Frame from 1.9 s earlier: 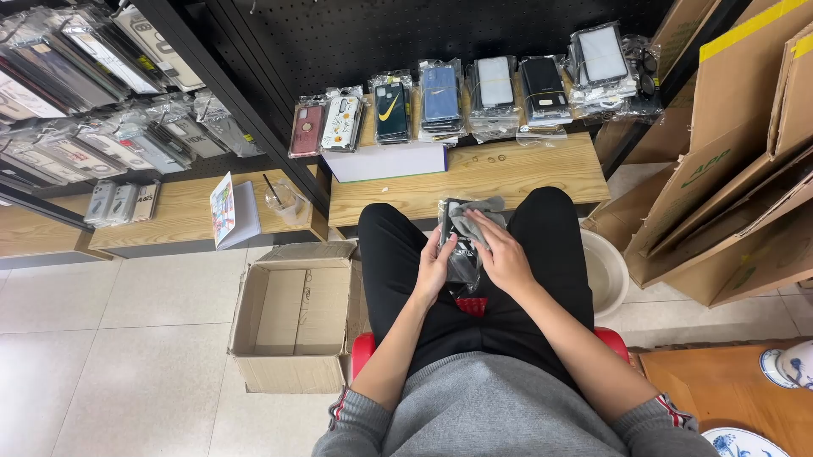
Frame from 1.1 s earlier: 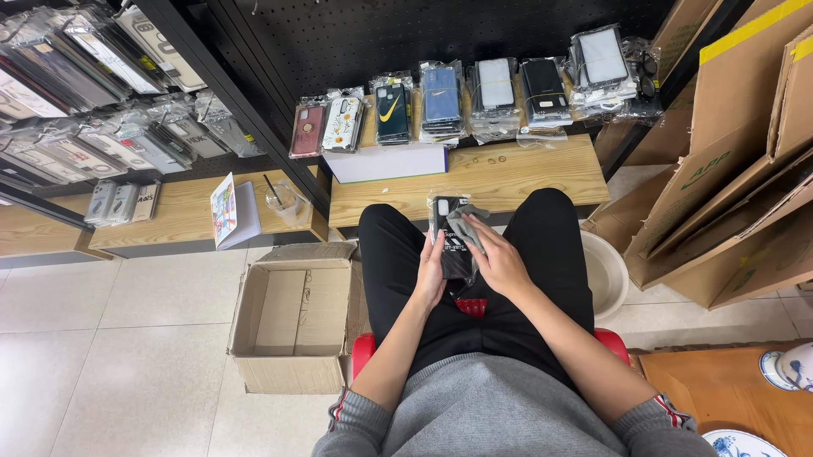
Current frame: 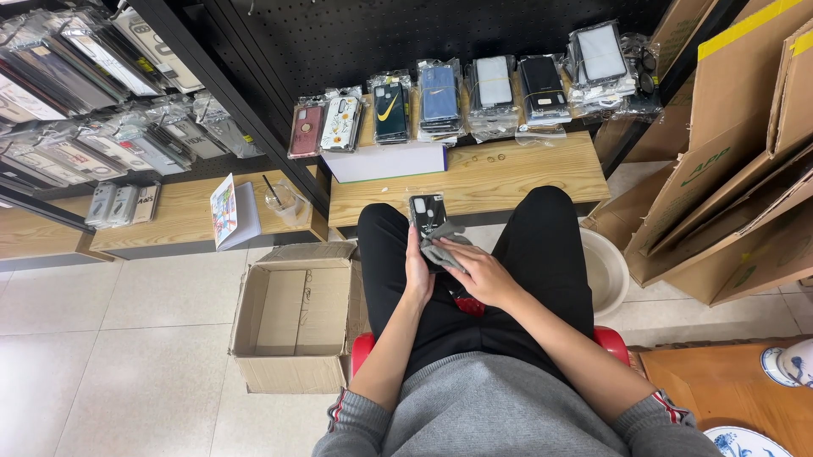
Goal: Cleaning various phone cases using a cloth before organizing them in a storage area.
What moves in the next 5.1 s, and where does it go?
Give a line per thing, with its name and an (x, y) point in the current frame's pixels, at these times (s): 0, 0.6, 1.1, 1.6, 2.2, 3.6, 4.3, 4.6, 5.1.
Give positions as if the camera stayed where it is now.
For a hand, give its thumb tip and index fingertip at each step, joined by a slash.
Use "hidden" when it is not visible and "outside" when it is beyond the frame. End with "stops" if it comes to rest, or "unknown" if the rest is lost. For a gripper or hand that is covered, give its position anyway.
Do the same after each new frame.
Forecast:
black printed phone case in plastic sleeve: (432, 228) (454, 246) (420, 225) (452, 224) (370, 170) (392, 189) stops
gray cleaning cloth: (443, 246) (456, 233) (448, 238) (475, 205) (475, 193) (453, 195) (460, 197) stops
pink phone case with gold ring in plastic sleeve: (305, 129) (305, 129) (305, 129) (305, 129) (305, 129) (305, 129) (299, 124) (295, 132) (417, 206)
left hand: (412, 227)/(421, 216) (428, 222)/(451, 215) (406, 224)/(401, 219) (436, 223)/(431, 223) (366, 172)/(357, 177) (287, 139)/(292, 153) (292, 124)/(291, 136) (310, 136)/(301, 140) (392, 183)/(422, 192)
right hand: (444, 266)/(435, 248) (455, 252)/(446, 230) (447, 246)/(441, 231) (477, 200)/(468, 207) (482, 174)/(488, 182) (455, 180)/(459, 186) (461, 182)/(465, 189) (459, 180)/(464, 187) (469, 184)/(479, 184)

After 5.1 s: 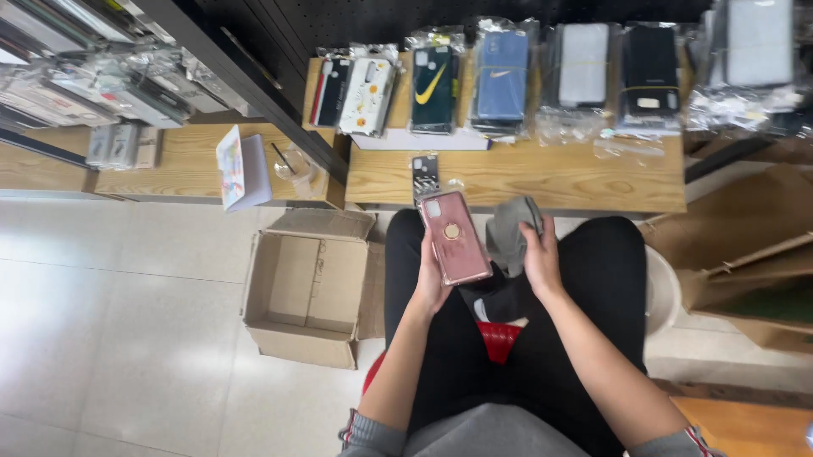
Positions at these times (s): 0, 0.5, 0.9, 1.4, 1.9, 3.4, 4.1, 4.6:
gray cleaning cloth: (511, 231) (490, 284) (497, 247) (506, 269) (495, 236) (483, 234) (508, 218) (480, 246)
pink phone case with gold ring in plastic sleeve: (455, 236) (476, 263) (480, 232) (475, 230) (466, 218) (478, 231) (498, 245) (478, 221)
left hand: (428, 218)/(462, 219) (458, 253)/(494, 251) (487, 241)/(497, 246) (484, 243)/(485, 236) (470, 229)/(481, 226) (460, 216)/(492, 220) (484, 226)/(510, 233) (459, 212)/(489, 215)
right hand: (525, 220)/(536, 213) (486, 300)/(484, 286) (492, 270)/(489, 254) (508, 292)/(508, 267) unknown

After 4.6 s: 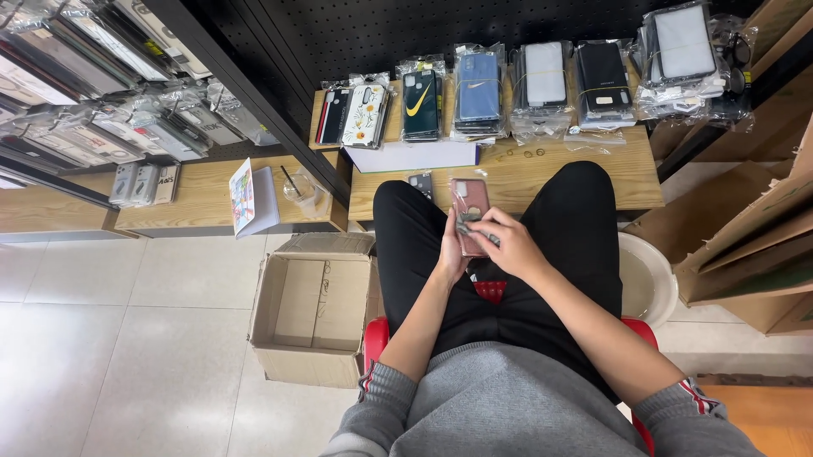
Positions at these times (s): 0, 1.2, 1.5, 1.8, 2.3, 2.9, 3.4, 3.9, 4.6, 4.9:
gray cleaning cloth: (475, 228) (508, 204) (480, 225) (507, 206) (482, 220) (485, 232) (512, 203) (501, 216) (489, 225) (513, 206)
pink phone case with gold ring in plastic sleeve: (473, 216) (494, 234) (479, 221) (494, 233) (470, 215) (459, 214) (494, 237) (489, 230) (466, 217) (486, 227)
left hand: (455, 204)/(482, 208) (496, 215)/(502, 211) (475, 200)/(493, 205) (497, 213)/(508, 213) (457, 203)/(477, 204) (445, 202)/(468, 202) (499, 226)/(509, 218) (491, 223)/(496, 210) (454, 203)/(474, 203) (475, 213)/(497, 219)
right hand: (473, 234)/(469, 229) (503, 209)/(500, 203) (480, 230)/(478, 225) (500, 211)/(499, 205) (480, 226)/(479, 221) (478, 229)/(476, 225) (507, 203)/(507, 197) (492, 213)/(493, 208) (483, 221)/(484, 216) (507, 202)/(508, 196)

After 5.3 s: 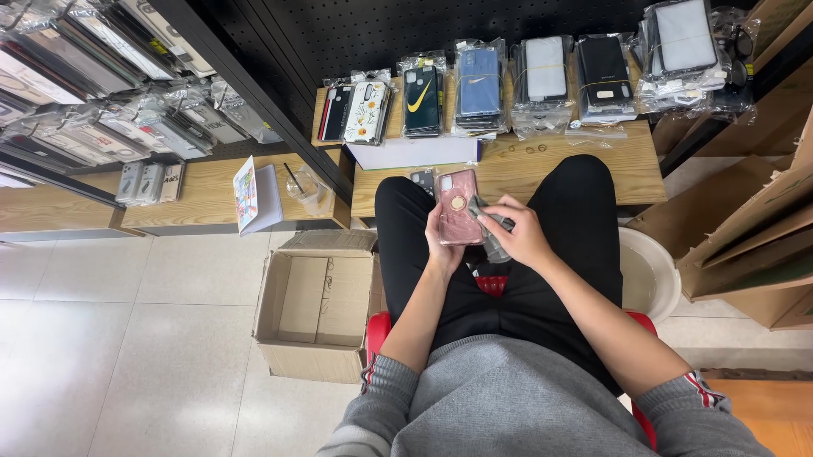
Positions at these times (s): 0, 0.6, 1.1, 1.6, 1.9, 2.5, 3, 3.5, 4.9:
gray cleaning cloth: (490, 226) (495, 223) (514, 195) (518, 194) (511, 197) (512, 199) (504, 203) (472, 221) (469, 235)
pink phone case with gold ring in plastic sleeve: (459, 208) (465, 210) (491, 224) (498, 226) (497, 232) (489, 221) (488, 224) (475, 212) (452, 210)
left hand: (440, 200)/(461, 198) (447, 200)/(465, 202) (480, 211)/(486, 209) (505, 216)/(506, 201) (514, 224)/(520, 211) (481, 207)/(504, 212) (478, 207)/(500, 211) (467, 206)/(482, 218) (432, 200)/(457, 197)
right hand: (482, 217)/(481, 213) (485, 213)/(488, 209) (507, 199)/(508, 195) (510, 196)/(512, 191) (504, 199)/(505, 192) (504, 198)/(508, 194) (495, 205)/(495, 200) (470, 228)/(467, 223) (466, 239)/(461, 238)

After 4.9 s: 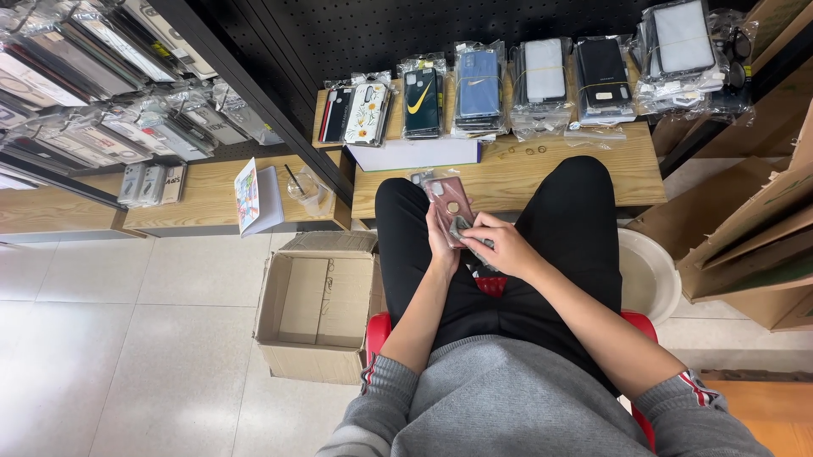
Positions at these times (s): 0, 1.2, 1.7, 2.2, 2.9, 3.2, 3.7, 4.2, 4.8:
gray cleaning cloth: (470, 236) (506, 212) (505, 212) (491, 233) (499, 219) (492, 238) (486, 209) (472, 221) (491, 205)
pink phone case with gold ring in plastic sleeve: (452, 211) (475, 217) (473, 215) (457, 210) (469, 214) (454, 209) (480, 226) (471, 219) (468, 205)
left hand: (433, 201)/(458, 198) (454, 203)/(475, 205) (452, 202)/(472, 204) (439, 202)/(456, 200) (450, 203)/(468, 203) (436, 201)/(456, 198) (476, 211)/(490, 218) (466, 208)/(478, 217) (462, 200)/(456, 190)
right hand: (467, 239)/(462, 238) (498, 202)/(498, 197) (496, 205)/(497, 201) (481, 221)/(480, 218) (489, 210)/(491, 206) (480, 222)/(479, 220) (484, 217)/(478, 211) (472, 231)/(465, 228) (491, 213)/(486, 207)

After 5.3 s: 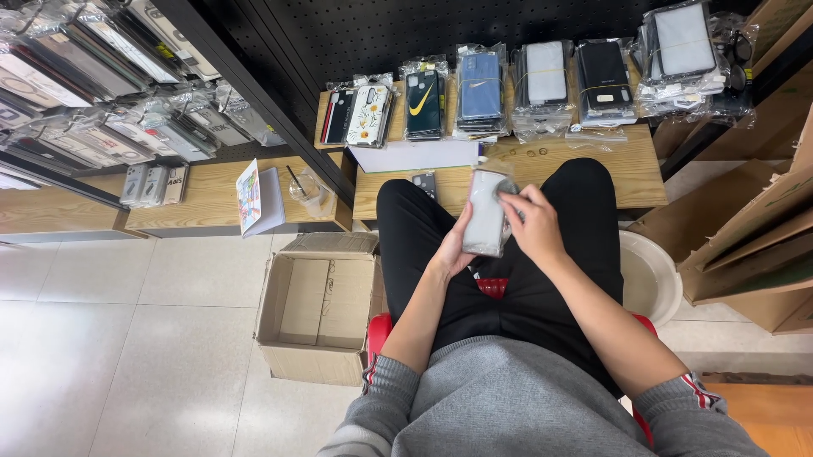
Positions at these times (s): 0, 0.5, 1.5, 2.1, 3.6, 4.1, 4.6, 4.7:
gray cleaning cloth: (507, 201) (488, 208) (497, 198) (506, 195) (496, 205) (498, 200) (482, 216) (475, 225)
pink phone case with gold ring in plastic sleeve: (485, 213) (483, 214) (494, 227) (495, 230) (483, 213) (487, 222) (476, 213) (469, 211)
left hand: (475, 197)/(478, 193) (466, 200)/(483, 203) (470, 205)/(498, 211) (476, 202)/(499, 211) (467, 203)/(481, 200) (485, 209)/(495, 210) (471, 208)/(481, 201) (462, 202)/(472, 191)
right hand: (504, 206)/(500, 198) (488, 219)/(483, 213) (492, 213)/(488, 207) (500, 204)/(497, 196) (494, 212)/(491, 208) (495, 209)/(490, 202) (483, 223)/(476, 219) (478, 231)/(471, 227)

